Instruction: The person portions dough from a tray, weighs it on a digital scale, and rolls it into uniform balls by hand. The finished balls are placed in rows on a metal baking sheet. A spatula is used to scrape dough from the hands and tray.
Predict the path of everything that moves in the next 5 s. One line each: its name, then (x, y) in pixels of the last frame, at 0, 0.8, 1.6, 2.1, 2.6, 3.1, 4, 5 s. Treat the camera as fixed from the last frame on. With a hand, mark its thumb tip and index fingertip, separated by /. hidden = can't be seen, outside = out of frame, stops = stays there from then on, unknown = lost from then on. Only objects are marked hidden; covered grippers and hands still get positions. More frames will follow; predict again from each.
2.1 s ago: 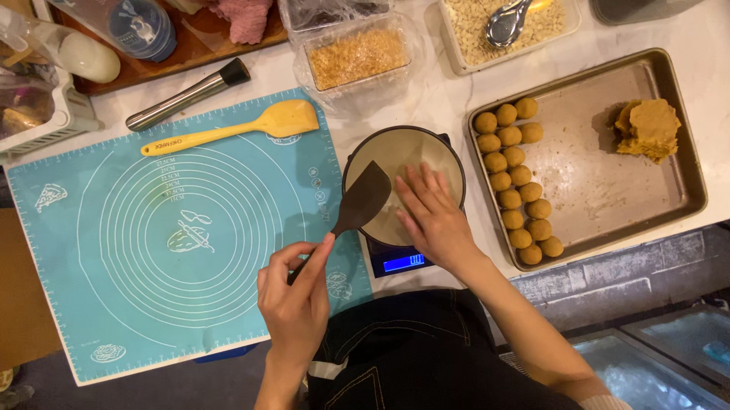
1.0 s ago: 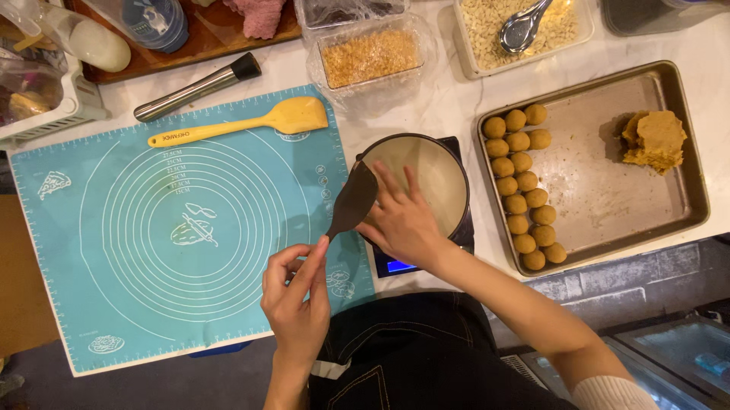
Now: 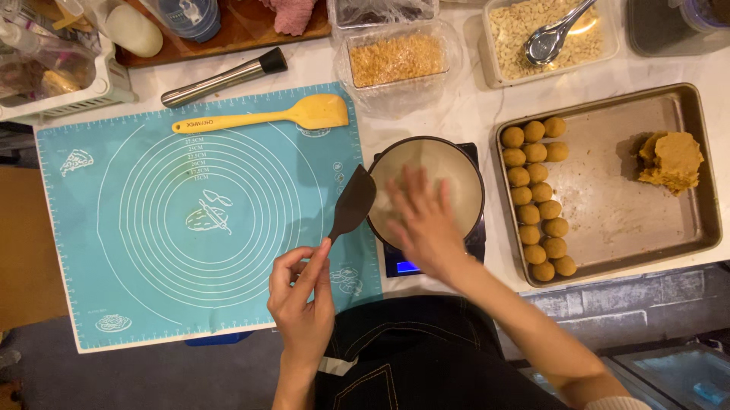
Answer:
black silicone spatula: (341, 224) (333, 226) (323, 227) (328, 225) (331, 226) (325, 226) (394, 193) (301, 202)
small round dough ball: hidden hidden (437, 209) hidden hidden hidden hidden (523, 187)
left hand: (327, 261)/(329, 240) (321, 263)/(321, 242) (316, 263)/(315, 241) (321, 260)/(318, 238) (322, 262)/(319, 239) (319, 260)/(317, 237) (381, 206)/(391, 187) (296, 239)/(303, 211)
right hand: (391, 223)/(390, 178) (350, 230)/(348, 188) (437, 170)/(449, 125) (420, 174)/(426, 129) (436, 146)/(450, 102) (395, 202)/(394, 158) (432, 157)/(426, 116) (550, 144)/(519, 116)

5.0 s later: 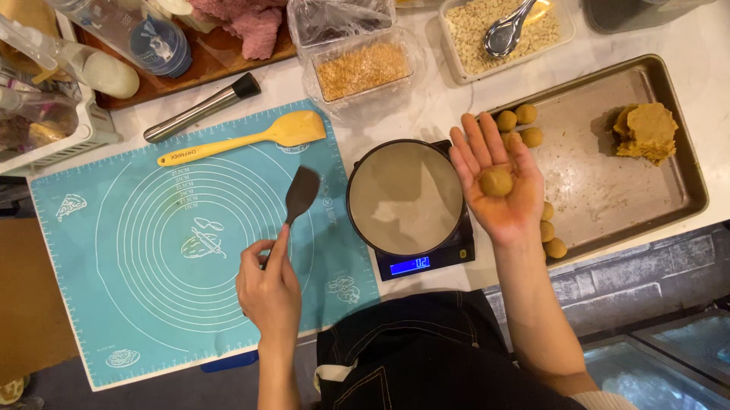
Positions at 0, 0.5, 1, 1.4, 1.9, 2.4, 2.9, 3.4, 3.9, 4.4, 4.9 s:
small round dough ball: (496, 183) (431, 225) (417, 275) (433, 287) (442, 293) (483, 297) (554, 286) (548, 215) (544, 172) (523, 162) (523, 162)
left hand: (283, 256)/(286, 228) (447, 248)/(426, 183) (411, 351)/(398, 232) (383, 281)/(386, 207) (431, 401)/(396, 262) (450, 326)/(409, 234) (555, 336)/(530, 251) outside (580, 247)/(542, 207) (336, 240)/(310, 220) (323, 228)/(309, 216)
right hand: (516, 139)/(484, 115) (452, 173)/(405, 160) (465, 225)/(414, 169) (496, 237)/(463, 158) (503, 238)/(472, 153) (590, 288)/(537, 201) (707, 271)/(632, 192) (707, 162)/(630, 144) (620, 141)/(576, 132) (664, 154)/(638, 137) (676, 159)/(695, 145)

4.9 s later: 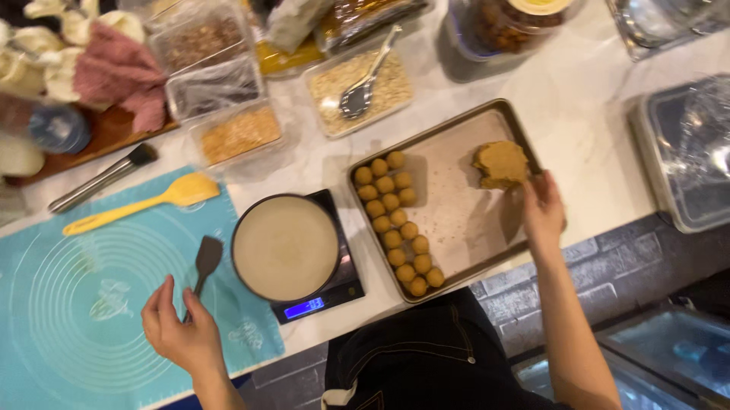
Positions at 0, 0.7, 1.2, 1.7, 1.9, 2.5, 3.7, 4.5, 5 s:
large lump of brown dough: (501, 164) (508, 170) (505, 171) (517, 168) (519, 165) (510, 161) (502, 167) stops
small oblong piece of dough: hidden hidden hidden hidden hidden (537, 170) (286, 245) stops
left hand: (187, 288)/(169, 279) (502, 162)/(494, 139) (509, 173)/(500, 158) (534, 167)/(528, 153) (536, 167)/(525, 157) (530, 154)/(513, 146) (187, 332)/(172, 324) (182, 314)/(167, 304) (268, 272)/(259, 242)
right hand: (528, 186)/(545, 171) (505, 189)/(546, 169) (524, 196)/(546, 176) (540, 182)/(536, 166) (540, 179)/(539, 164) (534, 173)/(536, 161) (302, 255)/(294, 229) (451, 191)/(458, 178) (446, 204)/(451, 187)

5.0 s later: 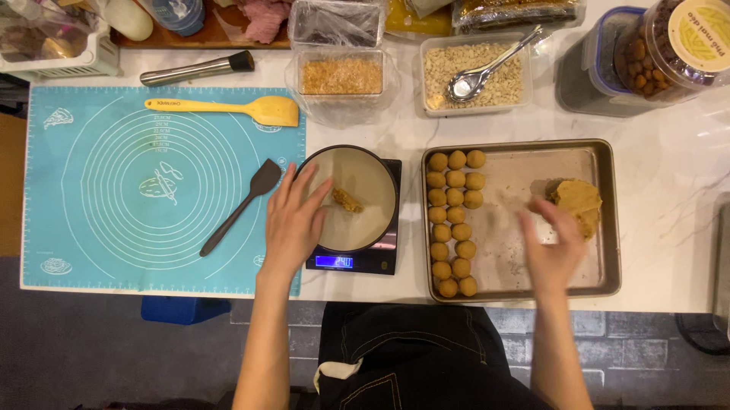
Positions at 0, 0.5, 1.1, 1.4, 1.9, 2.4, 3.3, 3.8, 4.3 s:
small oblong piece of dough: (347, 200) (352, 208) (574, 239) (628, 257) (633, 248) (373, 212) (337, 214) (353, 215) (421, 218)
left hand: (328, 213)/(332, 182) (344, 215)/(345, 196) (559, 234)/(570, 218) (613, 238)/(620, 225) (592, 195)/(606, 177) (332, 196)/(338, 173) (291, 225)/(288, 205) (350, 234)/(351, 207) (414, 235)/(418, 210)
right hand: (521, 215)/(534, 200) (356, 220)/(349, 182) (564, 247)/(606, 221) (615, 262)/(658, 249) (612, 249)/(649, 236) (369, 223)/(365, 198) (420, 221)/(432, 194) (437, 223)/(448, 199) (465, 202)/(427, 198)

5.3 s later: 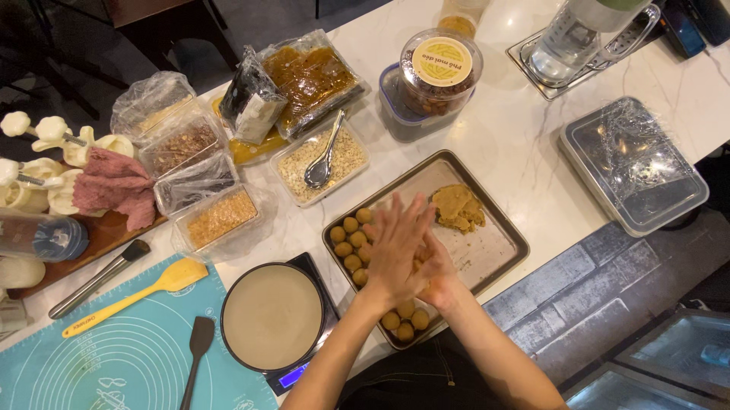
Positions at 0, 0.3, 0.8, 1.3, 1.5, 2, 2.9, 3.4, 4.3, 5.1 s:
left hand: (445, 263)/(434, 207) (466, 287)/(470, 231) (405, 246)/(411, 185) (458, 281)/(465, 228) (461, 288)/(466, 233) (475, 282)/(492, 215) (490, 293)/(510, 215) (491, 303)/(500, 235) (473, 280)/(495, 224) (479, 274)/(485, 204)
right hand: (435, 220)/(393, 213) (454, 225)/(399, 208) (443, 212)/(392, 217) (429, 219)/(385, 204) (422, 234)/(392, 205) (474, 266)/(472, 195) (473, 214)/(439, 178) (469, 224)/(415, 196) (467, 246)/(452, 195) (468, 237)/(437, 203)

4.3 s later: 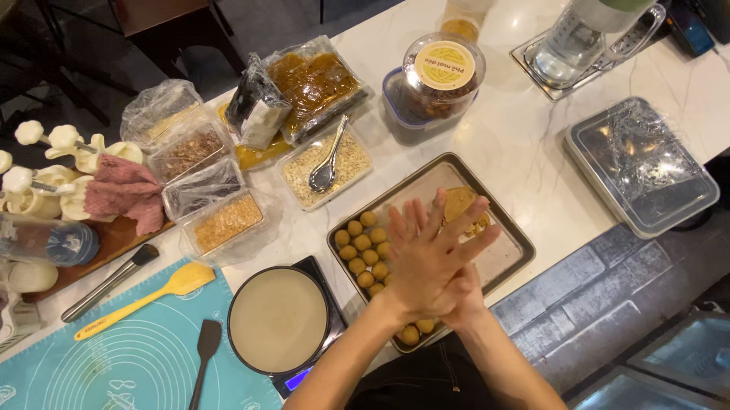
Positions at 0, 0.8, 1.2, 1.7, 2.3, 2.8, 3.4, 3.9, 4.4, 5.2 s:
small oblong piece of dough: hidden hidden hidden hidden (455, 295) (435, 272) (441, 279) (447, 285) hidden hidden
left hand: (473, 284)/(493, 228) (478, 278)/(483, 209) (506, 275)/(516, 224) (461, 322)/(475, 247) (470, 325)/(468, 229) (463, 304)/(451, 205) (453, 302)/(448, 209) (442, 317)/(444, 230) (474, 318)/(460, 241) (475, 273)/(428, 199)
right hand: (467, 250)/(451, 200) (468, 242)/(437, 208) (478, 223)/(433, 193) (492, 243)/(449, 178) (489, 246)/(438, 201) (484, 223)/(431, 196) (488, 227)/(439, 182) (480, 216)/(432, 181) (500, 213)/(441, 175) (474, 240)/(424, 198)

